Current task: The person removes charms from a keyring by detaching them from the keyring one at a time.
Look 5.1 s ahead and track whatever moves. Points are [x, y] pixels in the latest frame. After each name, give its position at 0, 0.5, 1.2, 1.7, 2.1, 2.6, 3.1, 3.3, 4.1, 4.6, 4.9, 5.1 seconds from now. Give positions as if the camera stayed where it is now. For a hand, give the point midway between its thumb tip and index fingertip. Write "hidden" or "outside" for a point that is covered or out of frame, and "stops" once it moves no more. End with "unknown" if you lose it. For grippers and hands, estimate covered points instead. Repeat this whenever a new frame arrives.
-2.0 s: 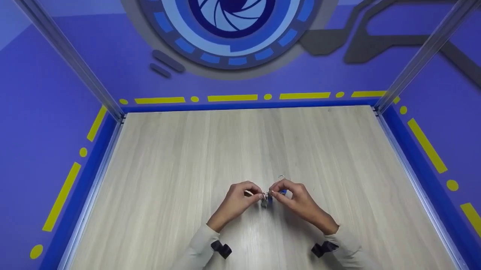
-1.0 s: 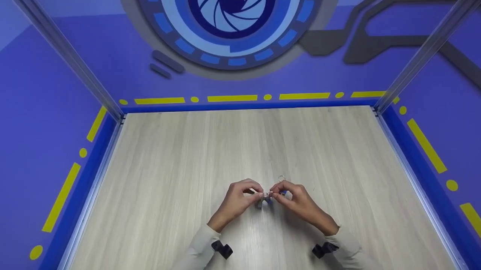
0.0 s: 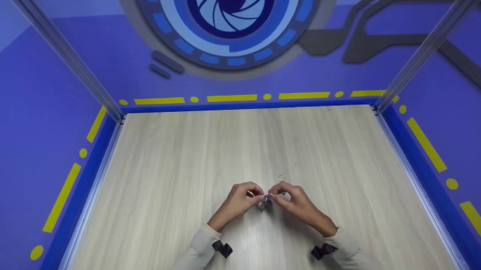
keyring with teal charm: [264, 201] [264, 200] [264, 201] [263, 199] [263, 199] [261, 199] [261, 200] [261, 200] [259, 199] [253, 198] [247, 197] [245, 196]
blue elephant charm: [268, 202] [267, 201] [267, 203] [267, 201] [267, 201] [265, 203] [266, 205] [267, 205] [265, 202] [263, 205] [259, 196] [259, 195]
left hand: [267, 199] [266, 198] [265, 196] [265, 193] [266, 193] [266, 194] [264, 195] [264, 195] [264, 195] [257, 193] [250, 191] [247, 192]
right hand: [273, 198] [274, 200] [274, 200] [274, 201] [271, 198] [269, 199] [268, 200] [268, 200] [268, 199] [270, 196] [268, 188] [266, 184]

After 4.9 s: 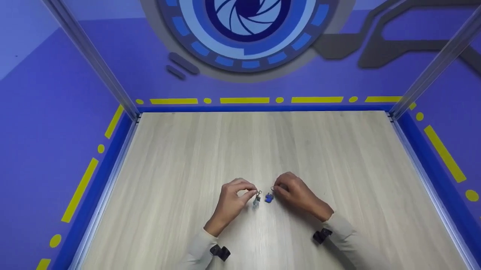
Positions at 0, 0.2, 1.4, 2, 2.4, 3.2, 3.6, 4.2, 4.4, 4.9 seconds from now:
keyring with teal charm: [257, 199] [254, 198] [261, 200] [263, 199] [265, 199] stops
gray charm: [259, 198] [255, 197] [263, 201] [264, 200] [266, 201] hidden hidden [270, 202] stops
left hand: [260, 193] [257, 193] [263, 194] [267, 195] stops
right hand: [278, 190] [276, 187] [277, 177] [279, 183] [279, 186] [274, 198] [271, 199] [275, 200] [277, 199] [279, 198]

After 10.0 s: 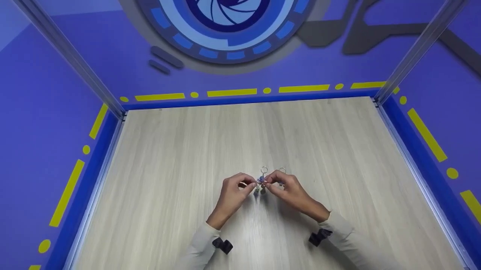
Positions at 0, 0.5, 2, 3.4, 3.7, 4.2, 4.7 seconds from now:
keyring with teal charm: [258, 188] [257, 189] [258, 191] [258, 188] [263, 185] [265, 179] [264, 178]
gray charm: [263, 191] [265, 192] [264, 192] [265, 191] [269, 188] [271, 184] [272, 182]
left hand: [259, 186] [260, 187] [260, 188] [260, 184] [265, 182] [266, 178] [267, 177]
right hand: [269, 188] [269, 188] [269, 190] [271, 189] [274, 186] [277, 180] [278, 178]

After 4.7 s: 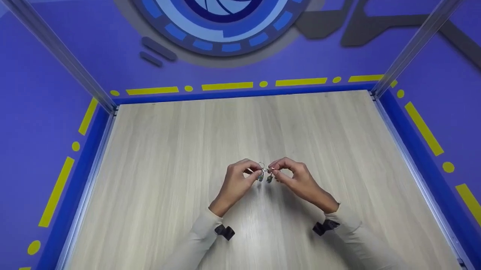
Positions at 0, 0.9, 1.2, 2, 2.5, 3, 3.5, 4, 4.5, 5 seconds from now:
keyring with teal charm: [262, 175] [263, 174] [264, 175] [261, 177] [263, 175] [263, 168] stops
gray charm: [270, 178] [269, 177] [269, 178] [269, 179] [270, 179] [268, 173] [269, 173] [267, 170] stops
left hand: [264, 173] [265, 174] [266, 174] [264, 176] [267, 173] [265, 165] [267, 164] [264, 161] [261, 161] [261, 163]
right hand: [275, 175] [276, 175] [275, 175] [274, 177] [274, 175] [275, 168] [276, 168] [274, 167] [271, 165] [268, 163]

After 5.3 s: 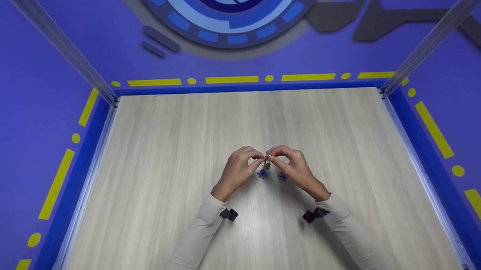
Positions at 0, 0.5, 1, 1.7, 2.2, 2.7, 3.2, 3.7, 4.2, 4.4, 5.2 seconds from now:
keyring with teal charm: [265, 162] [263, 160] [264, 160] [257, 157] [257, 157] [261, 160] [262, 162] [265, 160] [267, 160] [268, 159] [271, 160]
gray charm: [268, 165] [266, 162] [268, 162] [272, 154] [272, 155] hidden hidden hidden hidden hidden hidden
left hand: [266, 162] [265, 156] [265, 155] [260, 153] [259, 154] [264, 155] [264, 156] [264, 156] [265, 157] [265, 157] [270, 157]
right hand: [271, 160] [273, 157] [274, 157] [281, 148] [281, 145] [265, 160] [265, 162] [272, 159] [275, 158] [276, 156] [279, 156]

